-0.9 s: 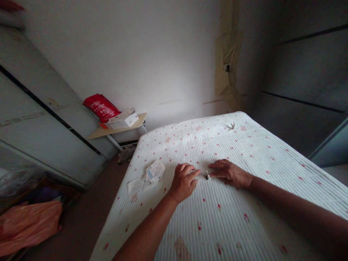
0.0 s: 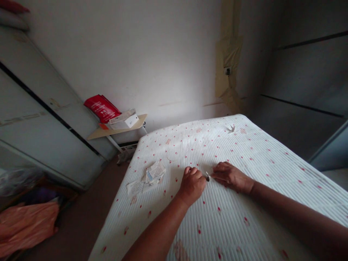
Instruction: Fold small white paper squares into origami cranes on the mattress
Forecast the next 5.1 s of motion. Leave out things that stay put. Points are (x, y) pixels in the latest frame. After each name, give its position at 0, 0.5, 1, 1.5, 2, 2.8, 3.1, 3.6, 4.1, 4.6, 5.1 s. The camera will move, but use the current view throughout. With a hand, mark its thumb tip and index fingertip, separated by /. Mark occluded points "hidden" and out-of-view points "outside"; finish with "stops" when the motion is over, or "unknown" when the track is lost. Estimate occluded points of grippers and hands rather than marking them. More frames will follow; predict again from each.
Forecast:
partly folded white paper crane: (207, 176) (207, 176) (209, 177) (208, 178) (205, 178) (199, 187) (199, 190) (196, 185) (197, 185) stops
left hand: (206, 181)/(203, 185) (205, 181)/(203, 184) (204, 185)/(204, 181) (191, 188)/(192, 184) (197, 180)/(200, 180) (195, 186)/(198, 191) (193, 193)/(197, 187) (190, 188)/(193, 193) (192, 190)/(196, 196) stops
right hand: (216, 178)/(212, 179) (214, 178)/(212, 178) (217, 179)/(215, 180) (214, 185)/(214, 179) (210, 175)/(213, 180) (202, 186)/(201, 187) (201, 191)/(202, 189) (202, 193)/(199, 188) (201, 191)/(198, 192) stops

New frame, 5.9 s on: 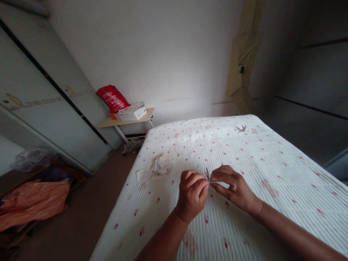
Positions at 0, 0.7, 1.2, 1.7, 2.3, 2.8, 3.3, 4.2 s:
partly folded white paper crane: (209, 179) (209, 179) (208, 179) (212, 185) (214, 190) stops
left hand: (204, 184)/(210, 186) (205, 185)/(210, 187) (205, 185)/(210, 188) (212, 193)/(208, 196) (208, 199)/(214, 195) (207, 198)/(214, 194) (208, 197)/(213, 193) (204, 188)/(213, 187)
right hand: (213, 184)/(210, 182) (213, 185)/(211, 184) (213, 186)/(211, 187) (217, 192)/(215, 192) (223, 197)/(216, 193) (227, 194)/(218, 191) (229, 194)/(220, 191) (229, 181)/(225, 180)

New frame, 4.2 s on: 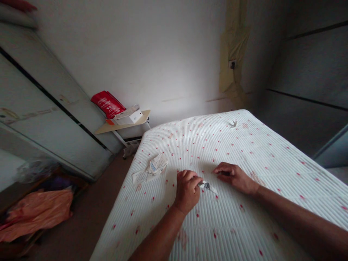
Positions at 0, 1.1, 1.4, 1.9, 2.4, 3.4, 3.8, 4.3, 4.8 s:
partly folded white paper crane: (207, 186) (207, 183) (206, 182) (204, 179) (204, 178) (204, 177) (203, 176) (206, 174) (207, 174)
left hand: (195, 185)/(203, 183) (202, 186)/(204, 183) (202, 180)/(205, 181) (199, 183)/(201, 185) (199, 187)/(204, 185) (198, 184)/(204, 182) (198, 185)/(203, 182) (202, 182)/(204, 184) (201, 182)/(206, 181)
right hand: (218, 176)/(214, 175) (212, 186)/(209, 182) (209, 185)/(208, 184) (207, 181)/(206, 183) (215, 182)/(208, 180) stops

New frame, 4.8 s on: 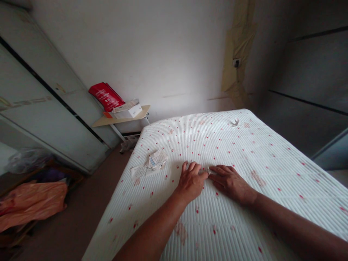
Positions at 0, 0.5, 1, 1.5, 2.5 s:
left hand: (201, 179)/(206, 178) (200, 179)/(207, 175) (200, 180)/(207, 179) (197, 180)/(206, 176) (170, 186)/(176, 185)
right hand: (215, 182)/(206, 177) (215, 182)/(208, 177) (215, 182)/(207, 177) (219, 178)/(211, 174) (208, 177)/(213, 178)

